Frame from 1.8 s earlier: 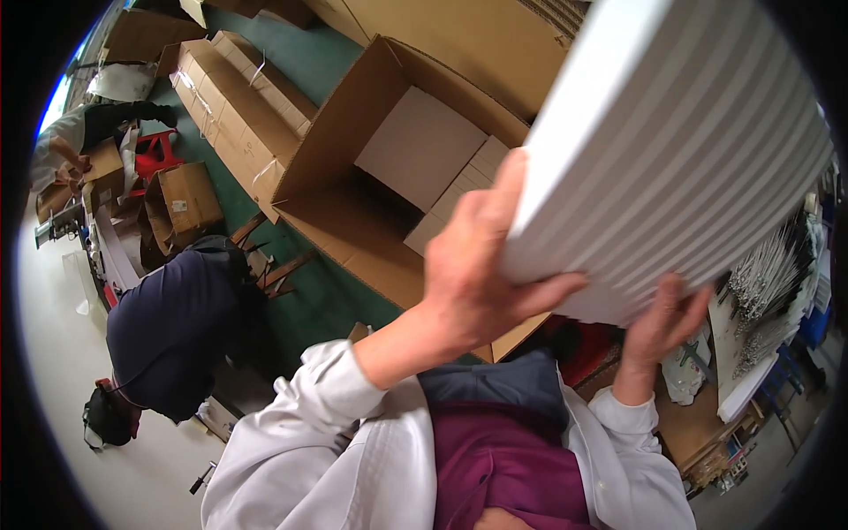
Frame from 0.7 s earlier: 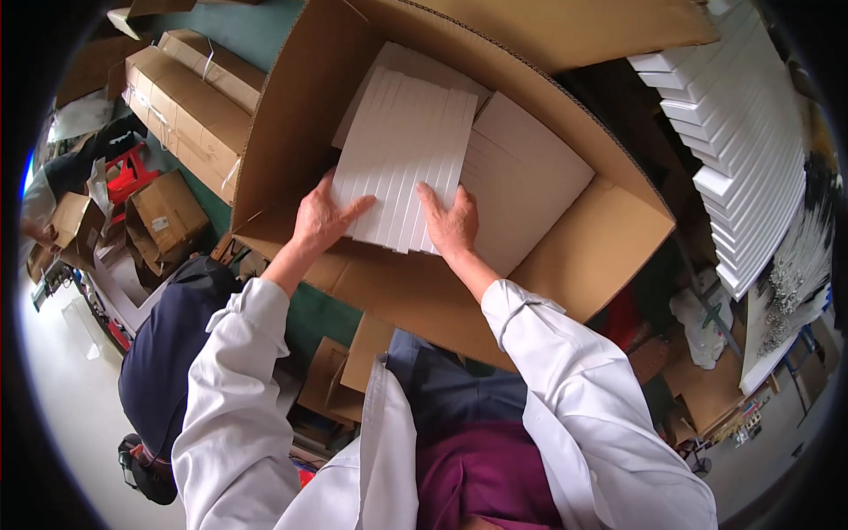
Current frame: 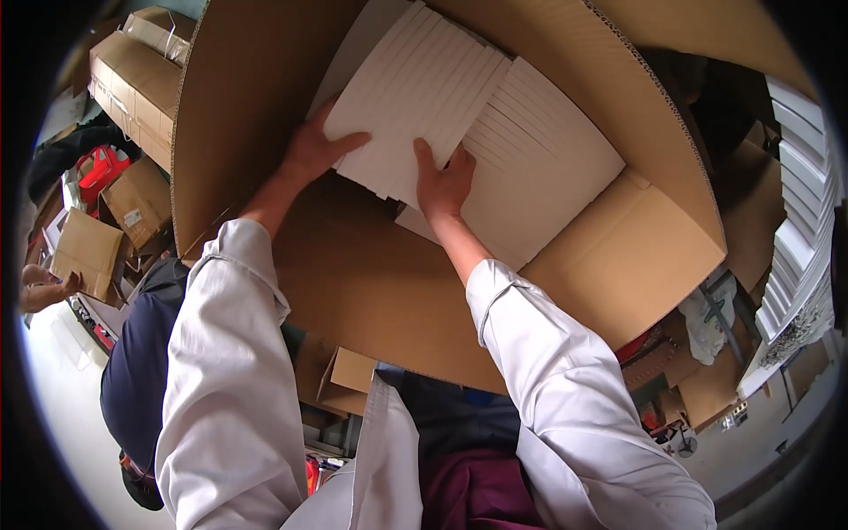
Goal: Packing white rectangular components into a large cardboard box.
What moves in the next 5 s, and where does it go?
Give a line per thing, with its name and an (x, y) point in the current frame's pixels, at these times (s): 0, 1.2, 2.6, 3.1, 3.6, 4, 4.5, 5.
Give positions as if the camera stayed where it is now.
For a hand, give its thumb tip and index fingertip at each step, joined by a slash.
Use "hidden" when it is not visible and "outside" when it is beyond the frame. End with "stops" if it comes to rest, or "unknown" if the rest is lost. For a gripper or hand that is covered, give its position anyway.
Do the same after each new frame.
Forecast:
large bunch of slim white boxes: (413, 106) (426, 102) (407, 100) (422, 87) (413, 89) (418, 89) (431, 90) (416, 90)
left hand: (365, 139)/(343, 99) (390, 104)/(361, 75) (344, 138)/(361, 131) (349, 141)/(378, 125) (356, 151)/(381, 147) (371, 139)/(398, 153) (342, 140)/(364, 153) (331, 143)/(343, 122)
right hand: (417, 143)/(445, 134) (442, 136)/(457, 133) (449, 126)/(464, 88) (451, 129)/(467, 90) (454, 127)/(471, 89) (461, 125)/(482, 84) (475, 123)/(494, 84) (454, 121)/(474, 80)

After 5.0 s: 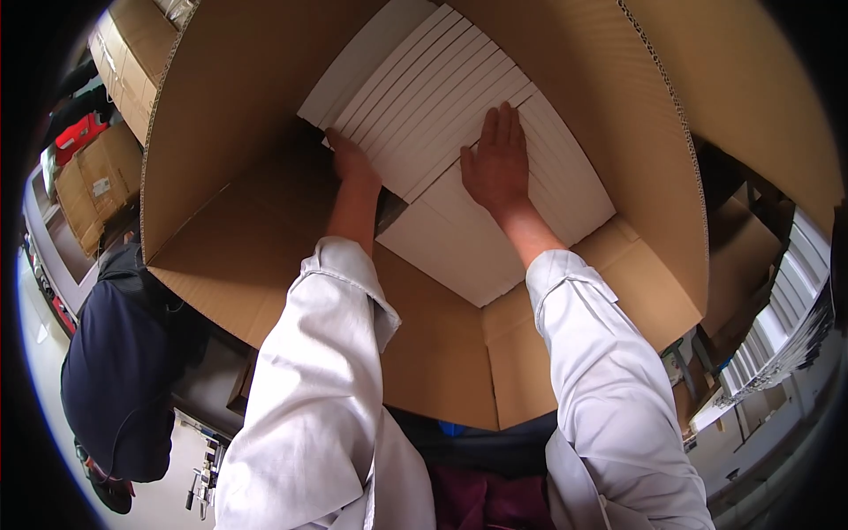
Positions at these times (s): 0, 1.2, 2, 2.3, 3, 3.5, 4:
left hand: (329, 141)/(345, 122) (414, 134)/(384, 112) (672, 355)/(679, 316) (713, 359)/(716, 321) (693, 366)/(691, 337) (683, 367)/(683, 340) (680, 364)/(678, 337)
right hand: (464, 147)/(494, 109) (512, 224)/(533, 196) (673, 396)/(673, 388) (738, 393)/(746, 386) (737, 352)/(744, 344) stops

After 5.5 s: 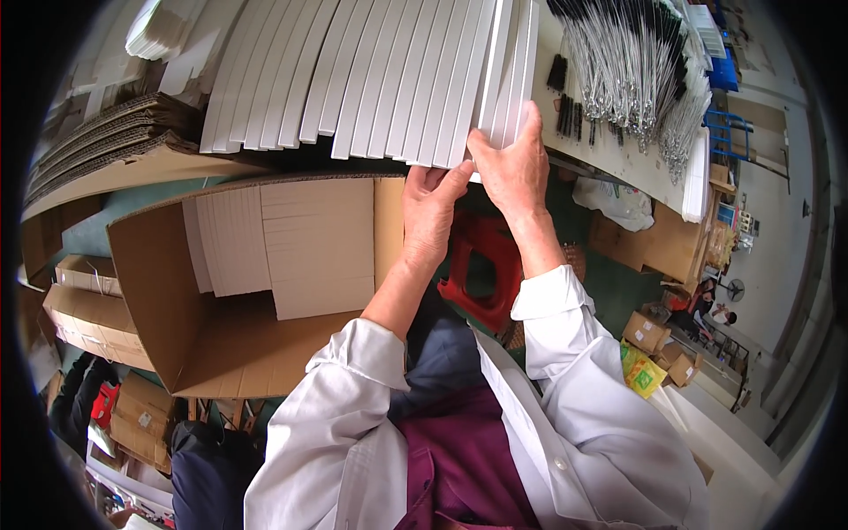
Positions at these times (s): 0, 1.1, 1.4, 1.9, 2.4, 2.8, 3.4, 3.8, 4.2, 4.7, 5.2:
small bunch of slim white boxes: (515, 82) (559, 88) (604, 85) (307, 207) (285, 274) (281, 260) (248, 256) (221, 265) (208, 271) (202, 266) (202, 256)
single slim white box: (486, 79) (496, 144) (444, 251) (272, 313) (281, 257) (303, 253) (270, 252) (243, 251) stops
left hand: (467, 164)/(456, 156) (476, 241)/(456, 228) (395, 356)/(377, 322) (295, 387)/(283, 371) (296, 283)/(293, 287) (314, 281)/(310, 277) (243, 268)/(253, 276) (233, 255)/(234, 263) (226, 264)/(214, 280) (219, 276)/(195, 277) (216, 265)/(194, 266)
right hand: (478, 134)/(528, 106) (547, 110)/(561, 98) (579, 129)/(599, 102) (366, 326)/(366, 223) (314, 308)/(312, 249) (298, 285)/(305, 239) (255, 283)/(261, 240) (237, 295)/(234, 264) (227, 315)/(224, 280) (241, 298)/(241, 279) (269, 271)/(275, 256)

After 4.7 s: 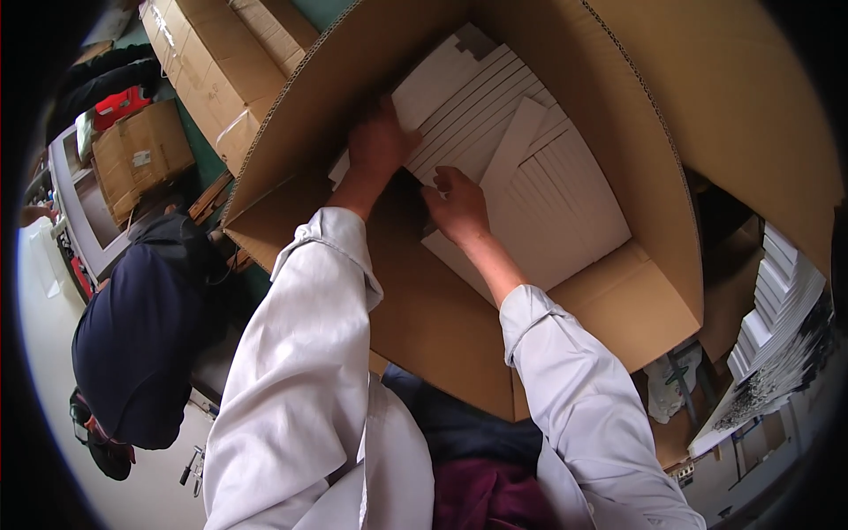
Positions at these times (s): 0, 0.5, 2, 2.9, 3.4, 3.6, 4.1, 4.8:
small bunch of slim white boxes: (408, 103) (410, 91) (426, 67) (422, 76) stops
single slim white box: (501, 164) (500, 163) (501, 163) (503, 165) (499, 156) (472, 157) (441, 147) (436, 98)
left hand: (415, 134)/(385, 103) (415, 116)/(389, 88) (423, 88)/(409, 80) (448, 115)/(437, 111) (446, 111)/(434, 93) (439, 104)/(433, 96) (451, 97)/(451, 93) (402, 170)/(380, 163)
right hand: (424, 189)/(438, 168) (475, 196)/(490, 187) (485, 185)/(509, 187) (487, 176)/(507, 180) (507, 150)/(523, 117) (480, 140)/(492, 107) (444, 111)/(462, 94) (411, 108)/(455, 84)

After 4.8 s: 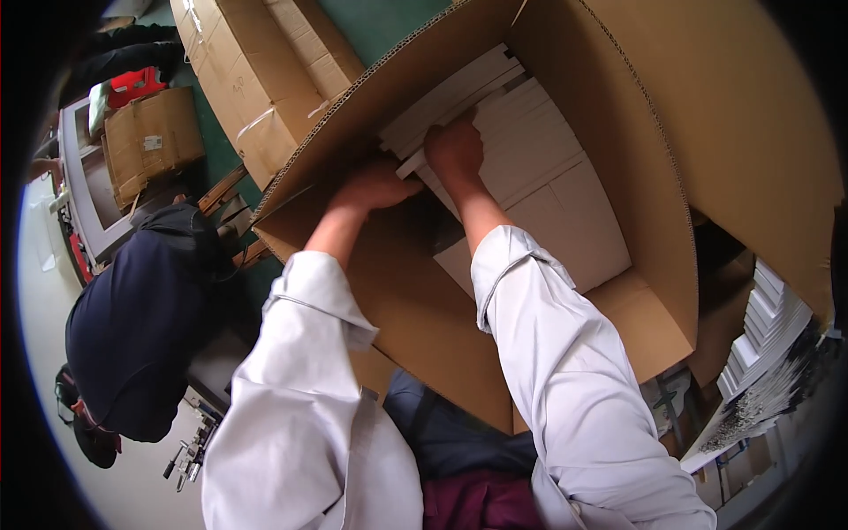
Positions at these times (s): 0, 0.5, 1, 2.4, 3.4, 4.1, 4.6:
left hand: (420, 188)/(396, 179) (378, 174)/(383, 175) (368, 140)/(384, 144) (390, 128)/(383, 133) (400, 136)/(399, 149) (435, 169)/(438, 189) (429, 171)/(426, 177)
right hand: (433, 129)/(476, 109) (463, 138)/(476, 108) (466, 118)/(486, 89) (480, 117)/(504, 84) (479, 115)/(501, 82) (512, 192)/(536, 163) (508, 191)/(539, 159)

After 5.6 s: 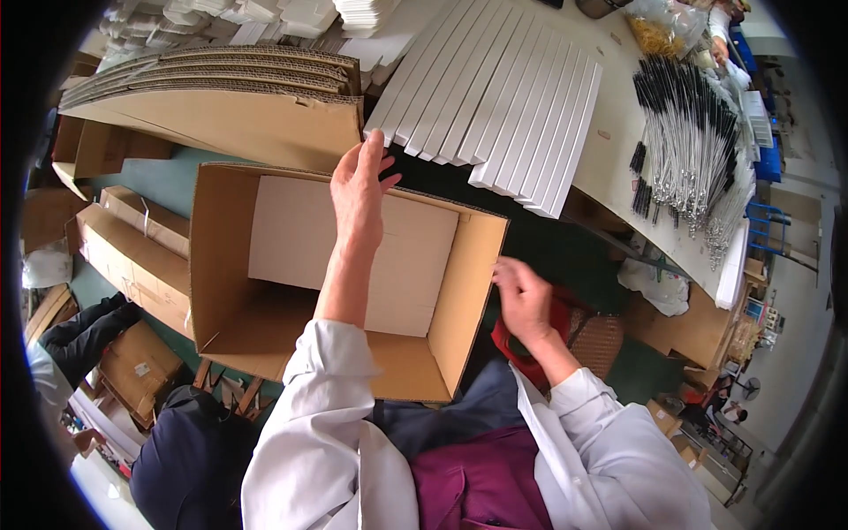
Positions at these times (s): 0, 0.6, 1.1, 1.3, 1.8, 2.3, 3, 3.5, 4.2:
wide bunch of slim white boxes: (493, 95) (497, 97) (505, 103) (503, 106) (508, 132) (510, 137) (494, 281) (423, 328) (304, 343)
left hand: (377, 136)/(374, 143) (369, 110)/(373, 120) (404, 113)/(393, 131) (425, 100)/(401, 119) (449, 145)/(409, 160) (458, 121)/(447, 138) (436, 331)/(426, 321) (374, 369)/(378, 370) (265, 348)/(275, 354)
right hand: (502, 268)/(499, 260) (583, 190)/(575, 176) (575, 177)/(573, 159) (571, 170)/(566, 156) (575, 205)/(566, 189) (569, 190)/(565, 172) (555, 353)/(557, 320) (497, 358)/(495, 331) (357, 345)/(350, 341)

